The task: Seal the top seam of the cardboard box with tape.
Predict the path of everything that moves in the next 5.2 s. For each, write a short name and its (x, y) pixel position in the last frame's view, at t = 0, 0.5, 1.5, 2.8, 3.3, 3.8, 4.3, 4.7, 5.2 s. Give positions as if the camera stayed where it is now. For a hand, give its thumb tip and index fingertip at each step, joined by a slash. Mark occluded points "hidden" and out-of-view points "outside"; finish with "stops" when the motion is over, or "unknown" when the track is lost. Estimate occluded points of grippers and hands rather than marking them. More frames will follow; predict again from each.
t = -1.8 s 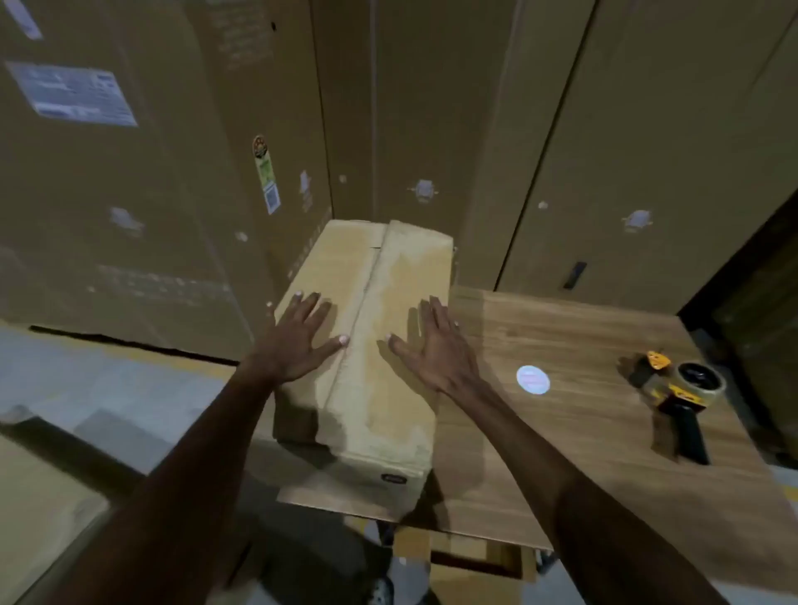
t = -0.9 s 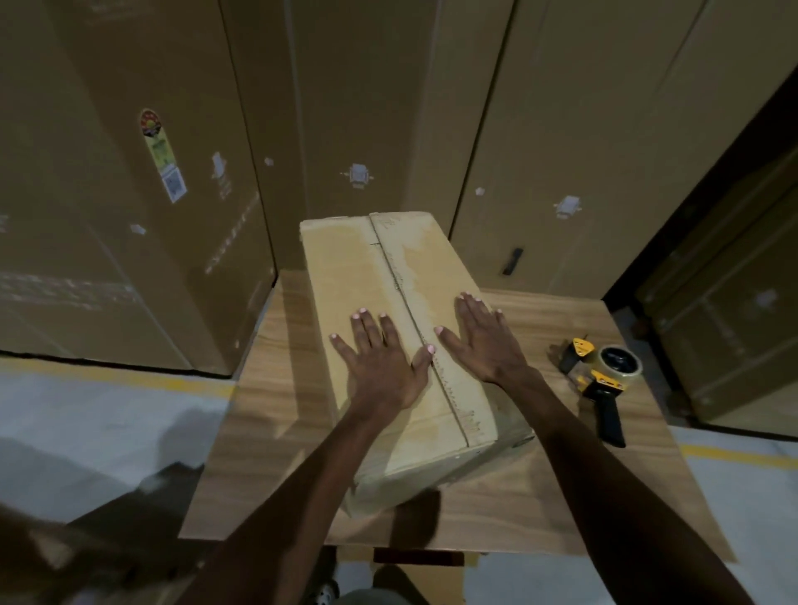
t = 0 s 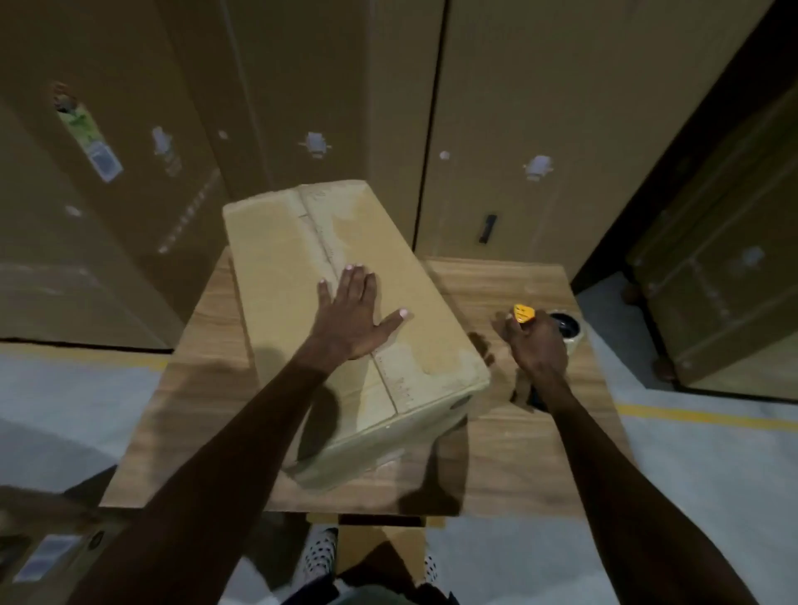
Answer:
yellow and black tape dispenser with clear tape roll: (549, 334) (538, 344) (529, 255) (456, 247) (466, 246) (460, 250) (453, 270) (391, 253) (369, 255)
left hand: (403, 311)/(370, 272) (401, 314)/(368, 276) (396, 260)/(385, 243) (368, 240)/(368, 270) (381, 251)/(382, 298) (362, 245)/(370, 252) (343, 202)/(337, 205) (328, 185)/(312, 187) (304, 169)/(288, 175)
right hand: (507, 314)/(527, 323) (526, 361)/(534, 373) (496, 286)/(499, 292) (408, 292)/(406, 299) (420, 290)/(419, 297) (422, 294)/(424, 301) (416, 307)/(418, 315) (360, 285)/(361, 293) (334, 275)/(341, 292)

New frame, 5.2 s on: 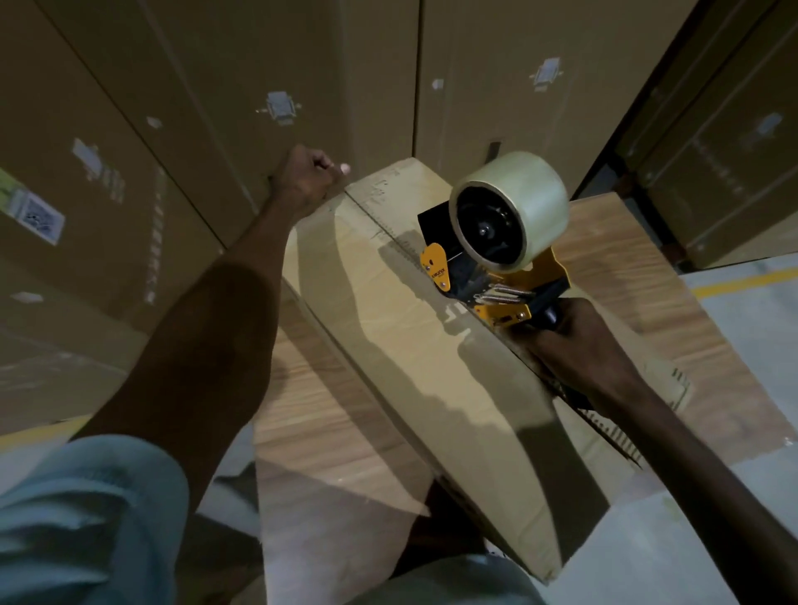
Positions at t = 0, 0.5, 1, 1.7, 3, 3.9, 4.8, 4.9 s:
yellow and black tape dispenser with clear tape roll: (501, 272) (486, 282) (484, 289) (521, 323) (643, 426) (714, 508) (692, 546) (675, 528)
left hand: (348, 166)/(332, 180) (352, 185)/(327, 190) (370, 206)/(350, 196) (388, 223)/(365, 194) (462, 297)/(427, 258) (568, 385)/(520, 336) (577, 386)/(533, 337) (576, 386)/(532, 337)
right hand: (502, 323)/(528, 347) (495, 333)/(514, 349) (495, 340)/(498, 348) (533, 378)/(533, 378) (664, 487)/(688, 508) (714, 570)/(707, 558) outside (687, 598)/(687, 590)

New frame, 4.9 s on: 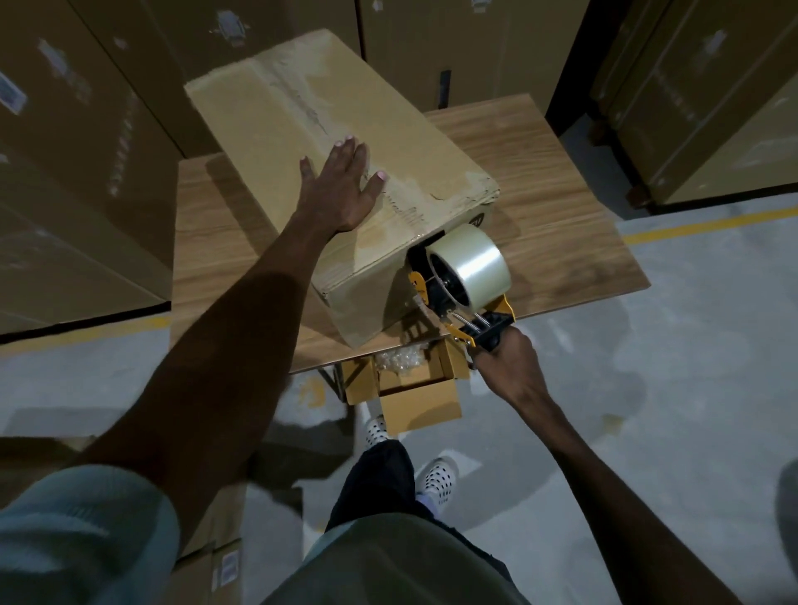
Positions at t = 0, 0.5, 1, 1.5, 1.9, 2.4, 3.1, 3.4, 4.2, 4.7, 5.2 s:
yellow and black tape dispenser with clear tape roll: (464, 294) (475, 297) (528, 288) (567, 161) (545, 165) (539, 186) stops
left hand: (382, 174)/(360, 147) (381, 174)/(356, 145) (385, 174)/(359, 144) (409, 174)/(361, 142) (407, 176)/(358, 142) (408, 171)/(357, 142) (422, 246)/(376, 189) (420, 249)/(377, 191) (376, 209)/(361, 175) (297, 137)/(277, 116) (251, 77)/(242, 56)
right hand: (473, 352)/(475, 348) (464, 350)/(469, 361) (513, 334)/(522, 345) (551, 204)/(561, 210) (534, 197)/(541, 207) (529, 214)/(537, 225) (420, 220)/(423, 186) (426, 234)/(425, 187) (410, 206)/(402, 165) (322, 127)/(320, 100) (273, 83)/(272, 59)

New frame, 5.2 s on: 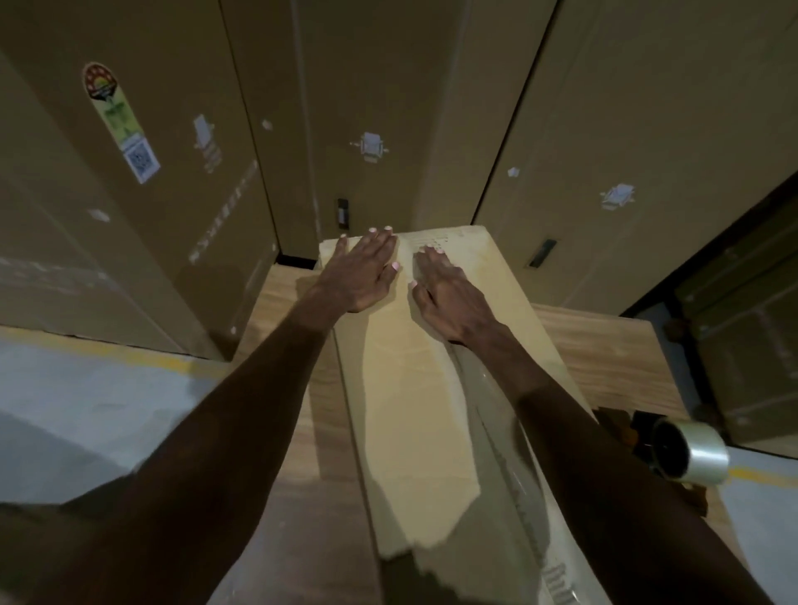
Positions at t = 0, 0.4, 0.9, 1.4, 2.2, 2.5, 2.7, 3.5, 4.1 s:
left hand: (395, 263)/(392, 234) (393, 263)/(393, 232) (408, 263)/(408, 235) (427, 291)/(424, 260) (437, 326)/(432, 294) (465, 384)/(456, 342) (467, 386)/(455, 343) (501, 458)/(484, 405) (498, 468)/(474, 412)
right hand: (418, 282)/(424, 251) (409, 276)/(415, 248) (418, 310)/(425, 277) (425, 341)/(437, 301) (471, 466)/(478, 405) (469, 471)/(480, 410) (491, 514)/(494, 446) outside/(530, 524) outside/(566, 557)

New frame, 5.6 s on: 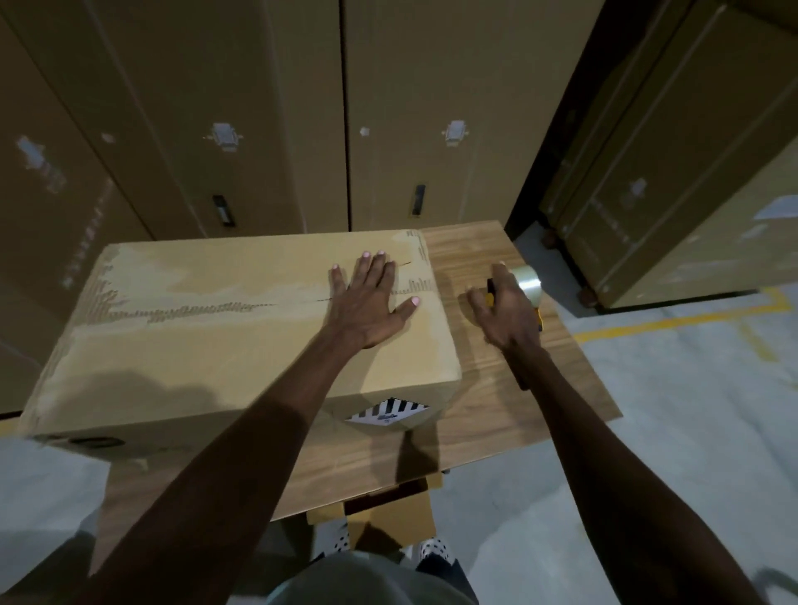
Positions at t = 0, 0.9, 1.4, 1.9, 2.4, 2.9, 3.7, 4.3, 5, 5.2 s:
yellow and black tape dispenser with clear tape roll: (521, 303) (520, 302) (538, 259) (541, 239) (542, 237) (553, 240) (533, 266) (492, 275) (478, 287) (478, 287)
left hand: (415, 297)/(389, 257) (424, 293)/(398, 256) (425, 257)/(419, 240) (460, 255)/(468, 242) (457, 259)/(460, 250) (478, 238)/(475, 244) (424, 230)/(428, 219) (406, 219)/(392, 209) (401, 219)/(398, 220) (408, 217)/(410, 210)
right hand: (470, 284)/(484, 275) (509, 333)/(516, 330) (513, 291)/(520, 297) (507, 274)/(508, 283) (512, 273)/(512, 281) (523, 278)/(524, 285) (514, 311)/(513, 317) (478, 320)/(478, 325) (465, 331)/(463, 338) (464, 329)/(462, 338)

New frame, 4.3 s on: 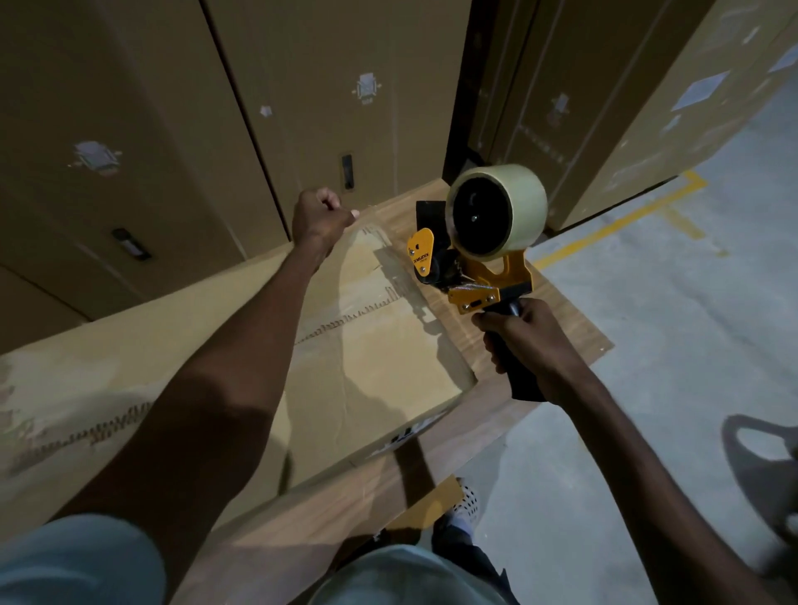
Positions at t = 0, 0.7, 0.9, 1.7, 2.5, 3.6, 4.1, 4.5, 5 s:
yellow and black tape dispenser with clear tape roll: (484, 268) (468, 282) (468, 282) (484, 318) (522, 371) (525, 444) (520, 433) stops
left hand: (358, 216)/(340, 211) (352, 217)/(349, 219) (361, 215)/(360, 205) (392, 248)/(371, 220) (403, 267)/(389, 238) (410, 283)/(383, 252) stops
right hand: (479, 319)/(481, 326) (466, 331)/(466, 339) (465, 330)/(464, 339) (484, 367)/(488, 381) (522, 431)/(526, 450) (532, 498)/(559, 527) (515, 490)/(530, 511) (512, 487)/(526, 506) (514, 486)/(523, 495)

